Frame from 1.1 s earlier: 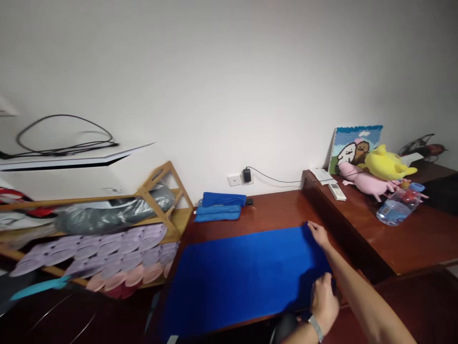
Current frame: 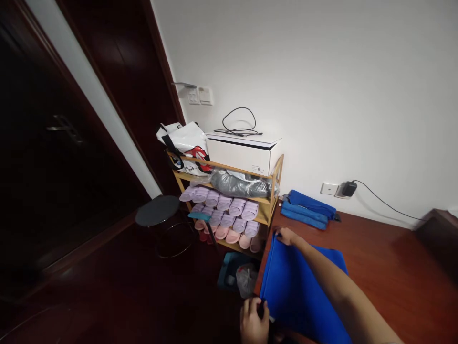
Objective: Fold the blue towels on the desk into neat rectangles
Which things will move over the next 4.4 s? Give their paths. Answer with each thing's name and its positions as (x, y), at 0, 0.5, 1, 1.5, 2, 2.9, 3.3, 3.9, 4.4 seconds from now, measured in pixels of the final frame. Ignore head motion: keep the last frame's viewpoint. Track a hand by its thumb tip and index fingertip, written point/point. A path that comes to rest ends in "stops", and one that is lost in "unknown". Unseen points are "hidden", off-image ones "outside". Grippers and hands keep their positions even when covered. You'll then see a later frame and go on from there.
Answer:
blue towel: (299, 289) (300, 287) (303, 284) (346, 296) hidden hidden hidden hidden hidden
left hand: (262, 303)/(263, 305) (266, 300)/(264, 298) (262, 295)/(261, 295) (266, 258)/(263, 251) (331, 248)/(317, 236) (377, 244)/(357, 227) (386, 241)/(361, 223) (381, 242)/(358, 226) (390, 293)/(360, 274)
right hand: (278, 239)/(274, 238) (279, 238)/(273, 238) (279, 233)/(275, 233) (386, 251)/(373, 246) outside outside outside outside unknown

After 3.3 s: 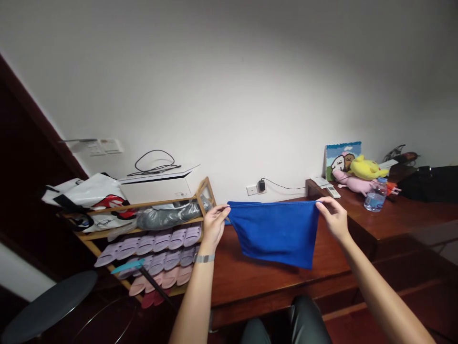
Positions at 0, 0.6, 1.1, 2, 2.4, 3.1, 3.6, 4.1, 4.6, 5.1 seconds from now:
blue towel: (276, 232) (274, 229) (273, 232) (270, 249) (270, 248) (263, 249) (263, 256) stops
left hand: (230, 208)/(228, 205) (231, 210)/(228, 208) (225, 228)/(221, 229) (246, 227)/(247, 228) (265, 232)/(265, 225) (245, 239)/(237, 235) (245, 271)/(238, 269) (259, 252)/(258, 241) (281, 237)/(281, 229) (245, 241)/(242, 235)
right hand: (316, 203)/(316, 203) (315, 202)/(315, 203) (326, 215)/(328, 217) (284, 221)/(284, 222) (271, 229)/(272, 223) (270, 260)/(272, 248) (282, 241)/(282, 233) (279, 237)/(279, 229) stops

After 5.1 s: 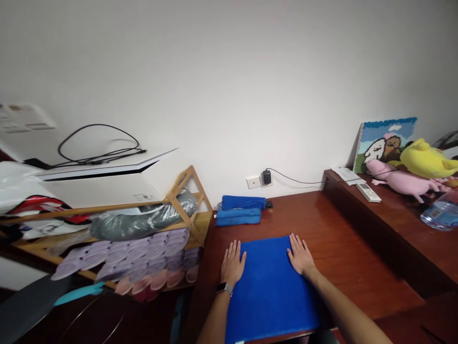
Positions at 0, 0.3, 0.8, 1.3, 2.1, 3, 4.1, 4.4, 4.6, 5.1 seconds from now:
left hand: (243, 251)/(239, 241) (243, 252)/(238, 241) (288, 249)/(285, 237) (240, 253)/(238, 242) (286, 249)/(282, 236) (243, 254)/(236, 243) (242, 273)/(234, 259) (244, 272)/(236, 258) (242, 273)/(236, 259) (294, 283)/(288, 264)
right hand: (288, 248)/(289, 235) (287, 247)/(289, 234) (289, 248)/(288, 235) (288, 247)/(289, 234) (288, 248)/(288, 235) (291, 261)/(292, 247) (292, 262)/(293, 248) (295, 279)/(297, 261) (297, 284)/(297, 265) (297, 283)/(297, 265)

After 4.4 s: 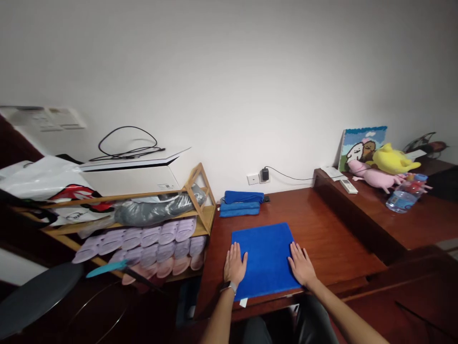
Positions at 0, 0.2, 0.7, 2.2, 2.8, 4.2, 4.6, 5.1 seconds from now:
left hand: (246, 252)/(239, 242) (245, 252)/(239, 243) (288, 257)/(283, 245) (240, 278)/(234, 263) (240, 280)/(234, 263) (242, 258)/(237, 245) (279, 242)/(274, 229) (250, 242)/(243, 233)
right hand: (289, 255)/(291, 243) (290, 259)/(291, 246) (291, 259)/(291, 246) (292, 266)/(293, 251) (287, 248)/(288, 236) (281, 237)/(283, 227) stops

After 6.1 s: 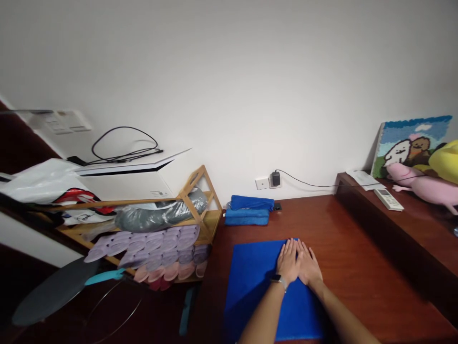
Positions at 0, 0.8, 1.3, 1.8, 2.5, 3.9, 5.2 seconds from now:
blue towel: (270, 287) (270, 287) (270, 287) (273, 300) outside (322, 220) (336, 227)
left hand: (299, 254)/(294, 240) (232, 289)/(236, 278) outside/(234, 338) outside/(226, 339) (245, 297)/(245, 296) (296, 242)/(302, 242) (235, 269)/(239, 258)
right hand: (296, 257)/(294, 243) (303, 275)/(300, 260) outside/(314, 333) outside/(327, 337) (431, 309)/(409, 294) (371, 244)/(360, 238) (259, 199)/(258, 198)

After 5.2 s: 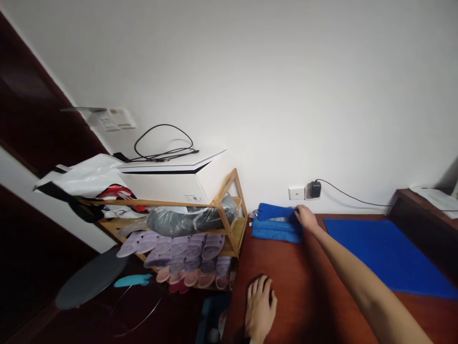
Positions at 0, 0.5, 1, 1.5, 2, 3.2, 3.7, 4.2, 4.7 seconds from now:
blue towel: (278, 212) outside hidden hidden hidden hidden hidden outside (359, 329)
left hand: (269, 294)/(273, 281) (285, 300)/(287, 295) outside unknown
right hand: (296, 210)/(294, 209) (338, 279)/(343, 273) unknown

